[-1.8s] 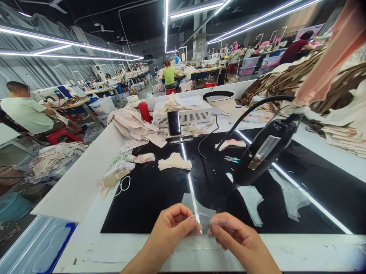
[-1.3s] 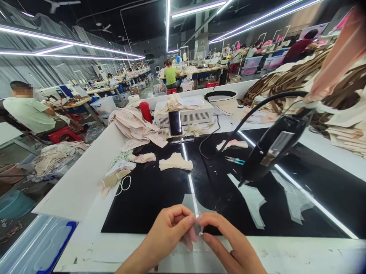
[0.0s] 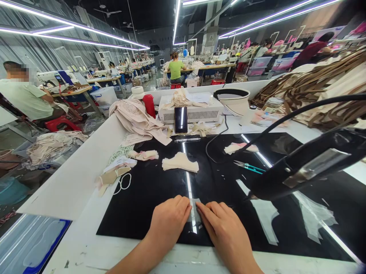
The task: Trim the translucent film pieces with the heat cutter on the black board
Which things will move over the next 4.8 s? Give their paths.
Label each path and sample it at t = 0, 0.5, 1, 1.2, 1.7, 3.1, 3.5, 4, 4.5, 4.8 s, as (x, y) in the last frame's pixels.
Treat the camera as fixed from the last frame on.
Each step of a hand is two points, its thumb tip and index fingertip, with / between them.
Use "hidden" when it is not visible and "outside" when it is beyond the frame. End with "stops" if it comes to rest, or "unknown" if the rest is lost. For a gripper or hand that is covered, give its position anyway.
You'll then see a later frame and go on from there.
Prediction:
black heat cutter: (303, 165) (303, 165) (303, 165) (303, 165) hidden (229, 161) (232, 162) (226, 163) (231, 163) hidden
translucent film piece: (194, 213) (197, 213) (197, 214) (199, 213) (203, 216) stops
left hand: (186, 204)/(186, 211) (195, 210)/(199, 210) (196, 213)/(199, 208) (200, 217)/(200, 208) (207, 222)/(203, 210) (207, 222)/(203, 209) (204, 220)/(201, 208) (201, 219)/(201, 209) stops
right hand: (204, 210)/(197, 203) (203, 211)/(196, 201) (202, 212)/(196, 203) (209, 215)/(202, 207) unknown

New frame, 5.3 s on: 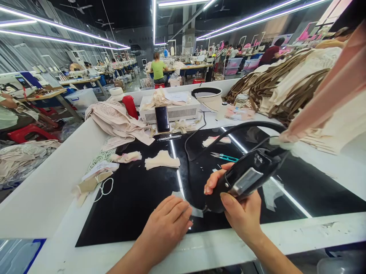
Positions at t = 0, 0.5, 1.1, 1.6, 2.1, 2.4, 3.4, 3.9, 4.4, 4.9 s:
black heat cutter: (244, 177) (244, 176) (248, 181) (228, 176) (188, 174) (187, 173) (188, 174) (177, 176) (179, 180) (189, 176)
translucent film piece: (183, 204) (183, 204) (183, 204) (176, 208) (166, 217) stops
left hand: (191, 220)/(193, 210) (202, 226)/(202, 215) (202, 228)/(203, 216) (160, 217)/(164, 208) (160, 219)/(163, 211) (160, 223)/(165, 212) (154, 227)/(161, 217) (155, 227)/(161, 217) (151, 224)/(157, 219) (154, 227)/(161, 217)
right hand: (218, 191)/(223, 171) (221, 190)/(225, 171) (223, 193)/(226, 175) (209, 190)/(210, 169) (168, 190)/(175, 169) (169, 188)/(176, 168) (168, 190)/(176, 170) (158, 190)/(166, 171) (159, 195)/(167, 175) (170, 193)/(176, 171)

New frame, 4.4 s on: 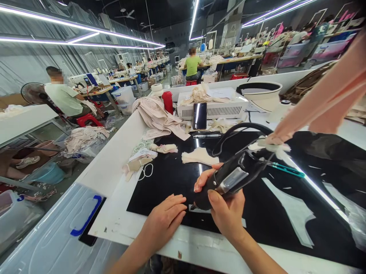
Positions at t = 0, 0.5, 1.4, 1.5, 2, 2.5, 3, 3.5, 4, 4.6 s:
black heat cutter: (230, 177) (245, 175) (266, 175) (265, 174) (259, 167) (257, 170) (260, 178) (256, 186) (301, 175) (275, 176)
translucent film piece: (207, 211) (207, 211) (215, 212) (217, 208) (217, 208) (217, 208) (217, 208) (217, 208) (212, 203) (208, 206)
left hand: (183, 213)/(189, 210) (186, 217)/(193, 210) (205, 231)/(214, 202) (205, 232)/(214, 203) (209, 227)/(214, 199) (211, 231)/(214, 198) (211, 234)/(216, 196) (211, 234)/(217, 193) (191, 194)/(194, 197) (211, 231)/(216, 203)
right hand: (207, 187)/(214, 169) (221, 187)/(227, 168) (239, 185)/(245, 166) (238, 185)/(243, 165) (233, 175)/(241, 159) (230, 177)/(240, 162) (232, 187)/(239, 170) (228, 197)/(233, 175) (263, 183)/(269, 164) (245, 185)/(252, 166)

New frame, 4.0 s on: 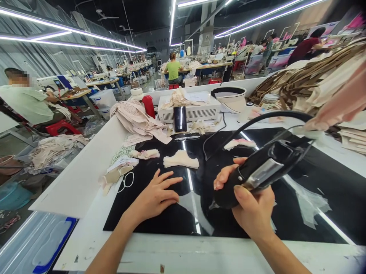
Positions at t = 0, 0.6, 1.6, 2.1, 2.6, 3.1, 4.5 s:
black heat cutter: (259, 171) (239, 175) (230, 172) (231, 181) (233, 194) (264, 168) (248, 174)
left hand: (175, 199)/(178, 202) (195, 234)/(199, 204) (188, 234)/(196, 203) (189, 236)/(199, 203) (189, 235)/(200, 206) (189, 222)/(197, 213) (192, 230)/(202, 210)
right hand: (231, 182)/(235, 164) (216, 187)/(222, 166) (209, 183)/(215, 167) (208, 195)/(214, 174) (209, 205)/(213, 181) (235, 176)/(243, 162) (222, 186)/(227, 168)

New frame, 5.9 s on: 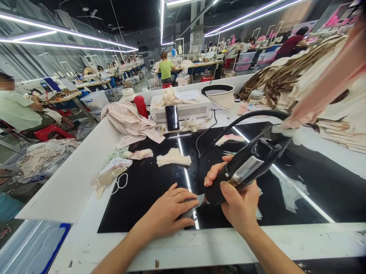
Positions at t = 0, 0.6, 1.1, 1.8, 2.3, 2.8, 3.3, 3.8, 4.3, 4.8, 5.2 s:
black heat cutter: (243, 166) (247, 164) (257, 160) (270, 136) stops
translucent film piece: (192, 205) (192, 204) (192, 204) (188, 204) (180, 198) (173, 156) stops
translucent film piece: (251, 192) (251, 192) (251, 192) (251, 192) (251, 192) (251, 192) (251, 192) (251, 192) (251, 192) (282, 178) (285, 189)
left hand: (195, 226)/(202, 204) (194, 224)/(201, 205) (192, 223)/(201, 206) (180, 197)/(183, 195) (178, 185)/(175, 188) (171, 152)/(168, 152) (166, 156)/(167, 157) (221, 214)/(226, 213) (239, 219)/(242, 209) (243, 231)/(245, 212) (234, 212)/(240, 209)
right hand: (219, 180)/(225, 161) (220, 177)/(228, 161) (228, 171)/(237, 156) (244, 177)/(266, 164) (185, 187)/(183, 193) (178, 154)/(178, 155) (182, 208)/(181, 207) (250, 205)/(247, 206) (253, 204)/(245, 211) (270, 166)/(262, 174) (330, 188)/(290, 196)

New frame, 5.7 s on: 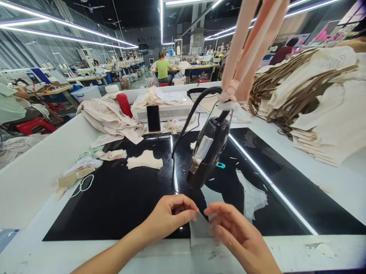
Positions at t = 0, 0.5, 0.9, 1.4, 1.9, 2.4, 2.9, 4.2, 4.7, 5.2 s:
translucent film piece: (201, 227) (200, 226) (182, 222) (178, 221) (166, 209) stops
translucent film piece: (252, 196) (252, 196) (252, 196) (252, 196) (252, 196) (252, 196) (256, 194) (166, 225) (161, 228) (153, 248)
left hand: (197, 214)/(198, 215) (193, 208)/(190, 210) (185, 204)/(181, 205) (188, 201)/(184, 203) (157, 200)/(161, 201) (152, 208)/(158, 199) (149, 207)/(160, 203) (155, 220)/(160, 227) (146, 217)/(141, 223) (144, 220)/(141, 227)
right hand: (216, 223)/(208, 214) (215, 227)/(212, 233) (203, 225)/(195, 221) (193, 217)/(189, 222) (195, 215)/(189, 213) (248, 215)/(243, 213) (291, 189)/(273, 192) (184, 220)/(188, 231) (183, 225)/(193, 243) (171, 269)/outside

